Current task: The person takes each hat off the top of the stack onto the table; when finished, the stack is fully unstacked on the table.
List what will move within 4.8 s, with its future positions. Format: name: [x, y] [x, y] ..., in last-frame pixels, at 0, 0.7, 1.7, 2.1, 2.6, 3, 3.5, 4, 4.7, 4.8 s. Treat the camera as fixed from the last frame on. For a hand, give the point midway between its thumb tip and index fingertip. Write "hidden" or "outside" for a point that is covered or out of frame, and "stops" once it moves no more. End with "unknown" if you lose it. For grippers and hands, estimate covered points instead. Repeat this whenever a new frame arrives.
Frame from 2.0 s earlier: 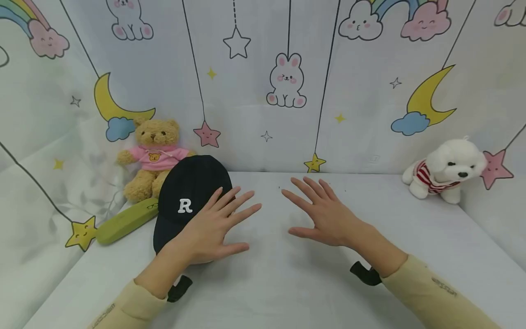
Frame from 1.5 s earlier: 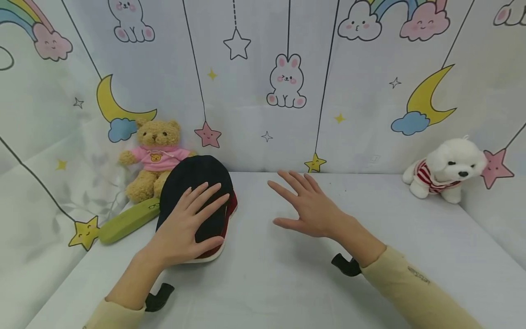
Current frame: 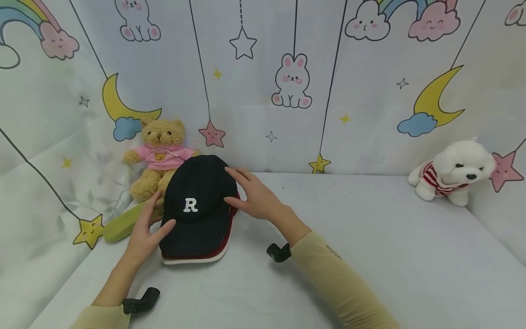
black cap with white R: [197, 205] [197, 204] [196, 206] [196, 205] [195, 201] [196, 193] [211, 180] [239, 173] [267, 181] [269, 181]
left hand: [168, 206] [168, 211] [169, 214] [167, 213] [167, 207] [168, 197] [185, 183] [213, 178] [243, 183] [246, 184]
right hand: [226, 184] [217, 185] [214, 188] [214, 183] [215, 175] [220, 166] [234, 152] [262, 146] [289, 155] [291, 156]

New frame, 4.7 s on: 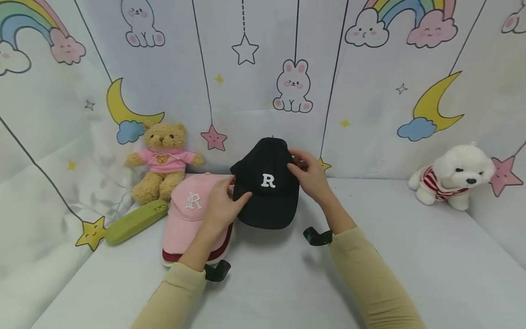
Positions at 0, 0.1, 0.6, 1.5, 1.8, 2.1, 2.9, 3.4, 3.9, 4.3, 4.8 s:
black cap with white R: [268, 183] [271, 183] [278, 195] [274, 207] [274, 207] [275, 206] [273, 207] [273, 206] [273, 204] [272, 200] [273, 196]
left hand: [244, 185] [247, 186] [256, 196] [251, 208] [251, 208] [253, 205] [248, 200] [233, 206] [211, 207] [199, 207] [186, 204]
right hand: [290, 158] [292, 160] [299, 170] [292, 185] [293, 184] [293, 181] [281, 194] [273, 205] [273, 203] [272, 199] [273, 195]

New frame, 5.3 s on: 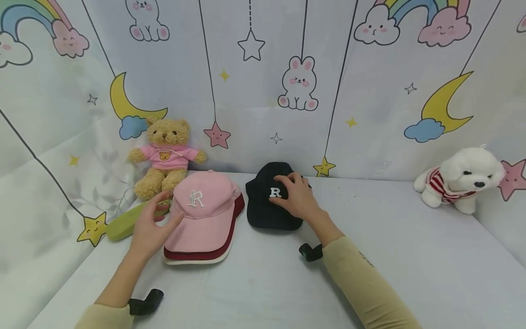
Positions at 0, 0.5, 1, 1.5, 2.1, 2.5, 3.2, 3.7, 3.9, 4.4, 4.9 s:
pink cap with ornate R: [201, 209] [201, 209] [201, 209] [201, 209] [200, 208] [198, 205] [200, 200] [199, 190] [204, 185] [231, 180] [258, 179]
left hand: [176, 203] [174, 209] [174, 212] [175, 213] [175, 214] [173, 212] [178, 208] [176, 199] [181, 194] [209, 186] [236, 185]
right hand: [274, 189] [257, 179] [235, 177] [225, 187] [220, 188] [218, 184] [220, 177] [221, 166] [227, 162] [254, 157] [281, 156]

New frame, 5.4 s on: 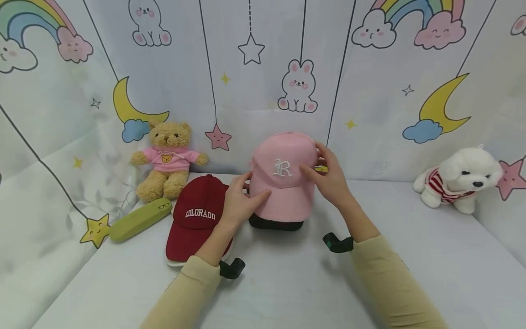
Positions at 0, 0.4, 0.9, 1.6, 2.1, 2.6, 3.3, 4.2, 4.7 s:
pink cap with ornate R: [283, 176] [300, 174] [319, 175] [337, 185] [338, 193] [337, 200] stops
left hand: [262, 182] [280, 179] [297, 181] [317, 191] [318, 200] [322, 209] [319, 211] [308, 195] [306, 193]
right hand: [308, 154] [326, 153] [345, 154] [364, 164] [364, 173] [360, 182] [360, 181] [336, 192] [334, 193]

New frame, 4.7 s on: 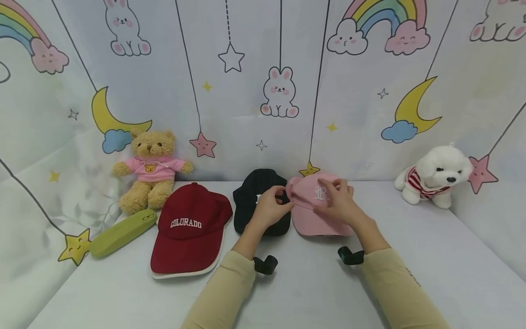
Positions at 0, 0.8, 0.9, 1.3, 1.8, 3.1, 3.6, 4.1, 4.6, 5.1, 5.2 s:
left hand: [291, 196] [279, 188] [276, 187] [263, 189] [242, 192] [170, 204] [161, 211] [159, 217] [161, 225] [163, 231] [163, 232]
right hand: [318, 195] [319, 187] [318, 185] [304, 178] [283, 177] [231, 183] [217, 185] [210, 193] [208, 203] stops

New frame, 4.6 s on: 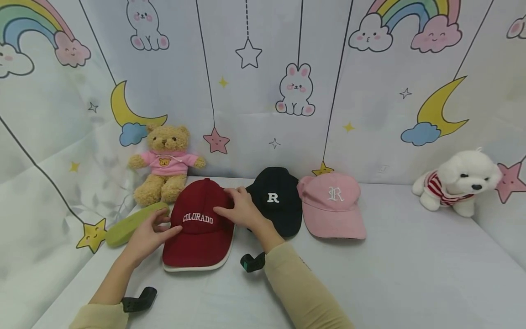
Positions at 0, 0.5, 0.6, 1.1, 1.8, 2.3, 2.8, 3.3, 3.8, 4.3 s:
red Colorado cap: [199, 222] [199, 222] [199, 223] [198, 221] [194, 213] [196, 202] [217, 192] [239, 186] [265, 183] [291, 181]
left hand: [174, 219] [175, 226] [175, 226] [174, 225] [170, 217] [171, 205] [193, 193] [213, 186] [238, 184] [266, 182]
right hand: [220, 200] [220, 202] [220, 202] [219, 198] [215, 188] [219, 178] [240, 169] [262, 162] [288, 159] [315, 157]

